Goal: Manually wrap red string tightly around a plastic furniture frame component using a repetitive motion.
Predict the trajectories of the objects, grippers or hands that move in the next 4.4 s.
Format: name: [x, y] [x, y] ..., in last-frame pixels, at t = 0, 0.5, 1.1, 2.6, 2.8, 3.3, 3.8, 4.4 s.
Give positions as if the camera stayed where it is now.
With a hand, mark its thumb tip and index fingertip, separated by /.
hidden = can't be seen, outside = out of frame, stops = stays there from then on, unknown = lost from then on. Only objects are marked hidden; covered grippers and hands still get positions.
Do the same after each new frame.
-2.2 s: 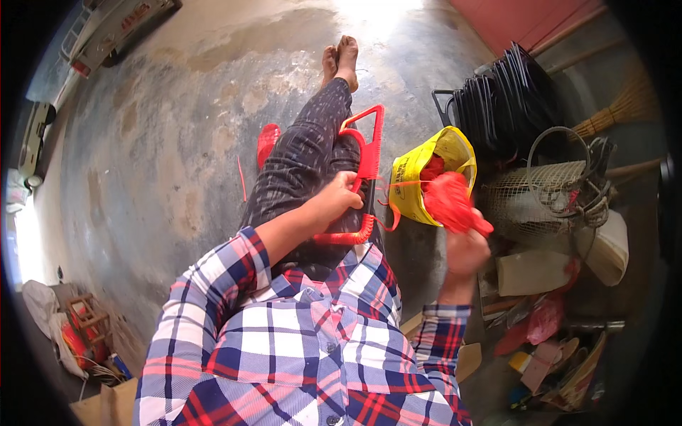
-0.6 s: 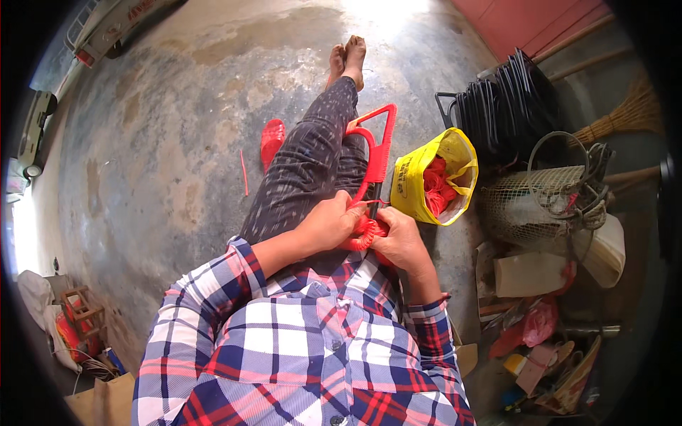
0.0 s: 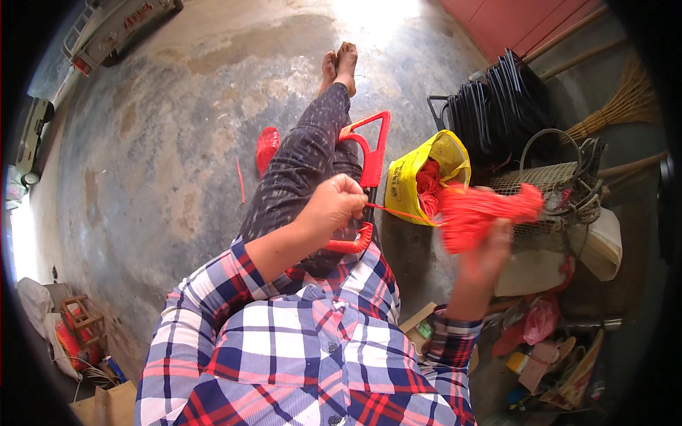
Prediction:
red string bundle: [482, 213] [569, 306] [362, 206] [408, 253] [399, 273] [372, 234] [366, 223] [358, 208]
red string-wrapped furniture frame: [369, 179] [368, 180] [373, 166] [371, 184] [370, 182] [367, 180] [374, 159] [364, 177]
left hand: [366, 194]/[360, 193] [363, 214]/[365, 213] [361, 204]/[373, 180] [365, 219]/[367, 196] [363, 218]/[364, 187] [355, 204]/[356, 202] [381, 201]/[382, 200] [346, 212]/[343, 196]
right hand: [498, 222]/[496, 192] [582, 298]/[573, 281] [412, 233]/[385, 233] [403, 238]/[404, 235] [400, 253]/[400, 247] [378, 239]/[381, 225] [363, 217]/[366, 192] [369, 214]/[373, 190]

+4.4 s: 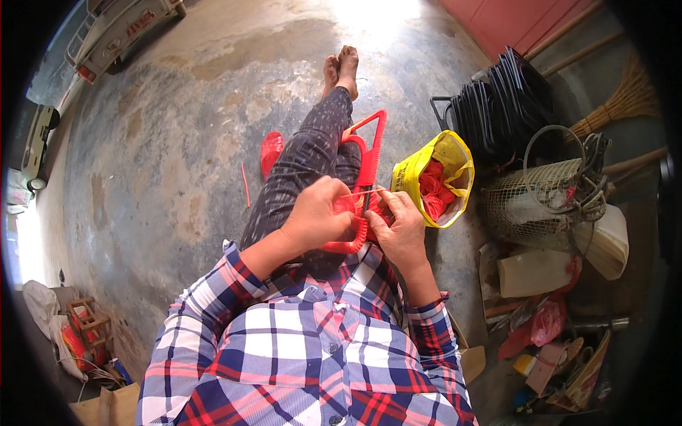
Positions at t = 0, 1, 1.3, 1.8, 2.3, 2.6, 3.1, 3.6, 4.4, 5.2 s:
red string bundle: [360, 211] [519, 265] [513, 270] [359, 189] [376, 221] [418, 193] [452, 342] [440, 273] [467, 196] [517, 260]
red string-wrapped furniture frame: [365, 179] [371, 182] [374, 184] [373, 162] [374, 183] [371, 184] [374, 185] [369, 176] stops
left hand: [348, 215]/[345, 199] [366, 212]/[371, 220] [368, 214]/[371, 217] [357, 188]/[362, 158] [360, 222]/[361, 206] [363, 214]/[368, 197] [371, 218]/[372, 203] [367, 198]/[368, 186] [365, 188]/[367, 192] [375, 220]/[374, 208]
right hand: [371, 216]/[375, 192] [549, 248]/[532, 215] [535, 261]/[522, 239] [419, 235]/[392, 227] [374, 236]/[375, 214] [436, 212]/[441, 190] [513, 328]/[482, 306] [470, 292]/[477, 274] [479, 224]/[489, 185] [532, 270]/[517, 248]

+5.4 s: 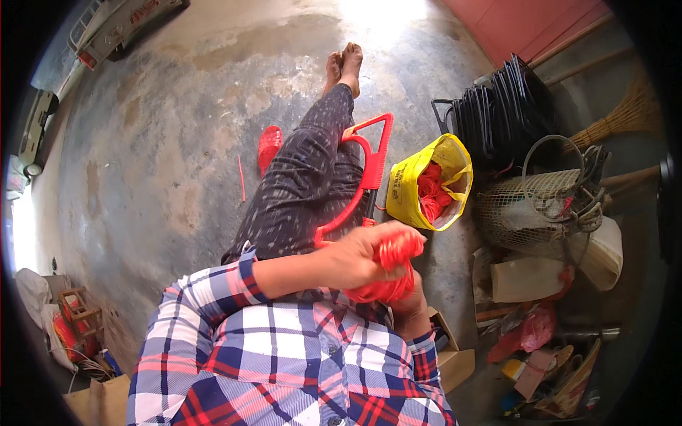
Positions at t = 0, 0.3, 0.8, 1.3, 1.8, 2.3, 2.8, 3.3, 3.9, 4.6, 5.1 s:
red string bundle: [388, 268] [345, 214] [430, 212] [501, 273] [418, 244] [410, 279] [383, 236] [375, 226] [570, 305] [392, 253] [370, 187]
left hand: [404, 266]/[417, 239] [341, 207]/[355, 185] [357, 211]/[362, 184] [368, 221]/[369, 198] [369, 224]/[371, 198] [368, 220]/[369, 194] [353, 195]/[346, 202] [370, 182]/[367, 193] [370, 205]/[367, 189] [393, 253]/[409, 226] [339, 151]/[365, 144]
right hand: [414, 255]/[390, 236] [406, 212]/[399, 209] [445, 228]/[446, 211] [523, 268]/[517, 243] [414, 228]/[419, 219] [409, 274]/[415, 260] [389, 243]/[390, 227] [375, 227]/[388, 199] [597, 298]/[581, 281] [423, 262]/[383, 242] [428, 206]/[387, 191]

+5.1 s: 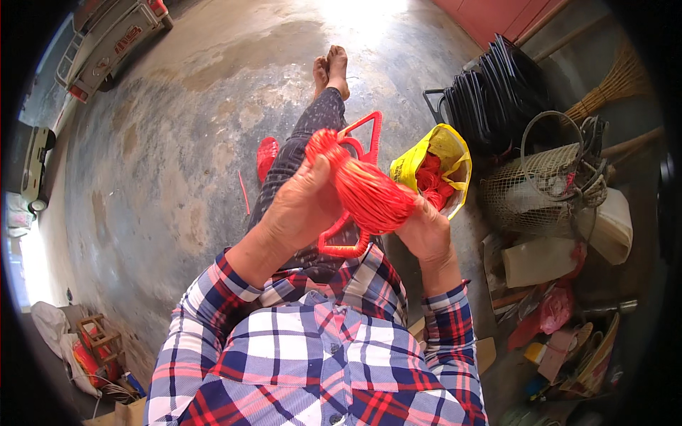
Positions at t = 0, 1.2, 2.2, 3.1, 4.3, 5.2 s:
red string bundle: [360, 185] [444, 212] [420, 257] [363, 231] [411, 242] [362, 191]
red string-wrapped furniture frame: [362, 176] [369, 184] [376, 188] [370, 188] stops
left hand: [323, 155]/[350, 144] [365, 213]/[370, 202] [367, 224]/[368, 195] [361, 215]/[351, 221] [364, 203]/[362, 209] [373, 203]/[384, 182]
right hand: [421, 197]/[380, 188] [483, 222]/[472, 194] [411, 245]/[416, 236] [368, 238]/[365, 222] [408, 227]/[407, 208] [410, 240]/[382, 214]

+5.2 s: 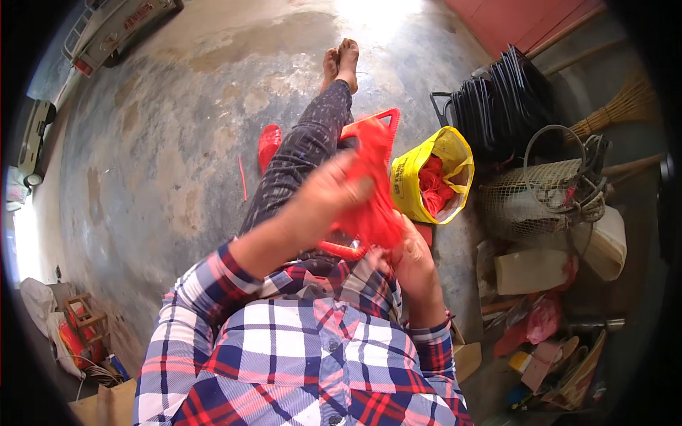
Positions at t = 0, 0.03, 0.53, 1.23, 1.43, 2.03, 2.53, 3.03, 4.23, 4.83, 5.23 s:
red string bundle: [371, 186] [358, 171] [370, 222] [457, 247] [406, 242] [454, 290] [363, 228] [519, 214] [344, 190] [395, 218] [511, 269]
left hand: [382, 200]/[392, 180] [368, 185]/[379, 163] [356, 222]/[360, 204] [370, 220]/[374, 200] [370, 219]/[376, 200] [397, 223]/[402, 198] [347, 198]/[346, 200] [370, 197]/[373, 203] [344, 195]/[356, 176] [359, 198]/[362, 179] [370, 212]/[378, 199]
right hand: [414, 240]/[384, 211] [419, 237]/[390, 212] [372, 237]/[380, 217] [474, 244]/[462, 225] [406, 239]/[402, 228] [468, 296]/[453, 270] [371, 232]/[370, 214] [534, 230]/[522, 195] [427, 212]/[412, 208] [413, 215]/[418, 204] [541, 253]/[525, 237]

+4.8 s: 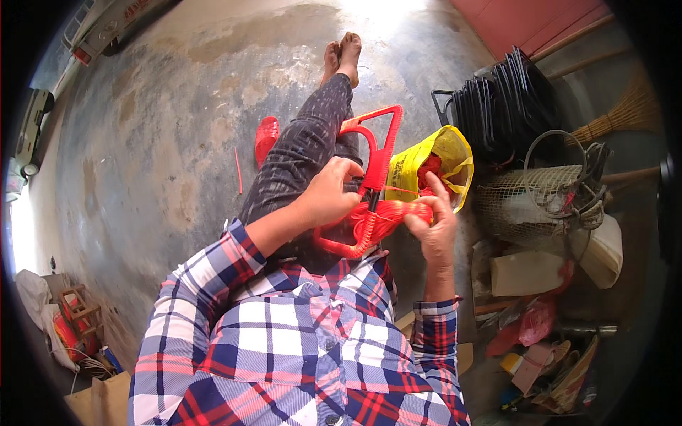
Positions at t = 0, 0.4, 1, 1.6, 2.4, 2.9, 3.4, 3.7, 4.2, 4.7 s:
red string bundle: [392, 216] [508, 272] [408, 262] [408, 251] [382, 204] [523, 280] [450, 259] [368, 185] [364, 219] [398, 205]
left hand: [356, 195]/[359, 176] [367, 210]/[375, 197] [368, 205]/[371, 202] [365, 187]/[361, 187] [359, 170]/[361, 174] [367, 191]/[363, 178] [395, 241]/[399, 211] [369, 198]/[374, 158] [343, 222]/[349, 209] [353, 195]/[359, 173]
right hand: [411, 214]/[416, 203] [539, 256]/[523, 240] [396, 244]/[409, 233] [410, 260]/[407, 231] [390, 220]/[408, 194] [564, 266]/[543, 238] [491, 253]/[460, 232] [424, 233]/[389, 223] [371, 231]/[368, 220] [417, 215]/[421, 196]

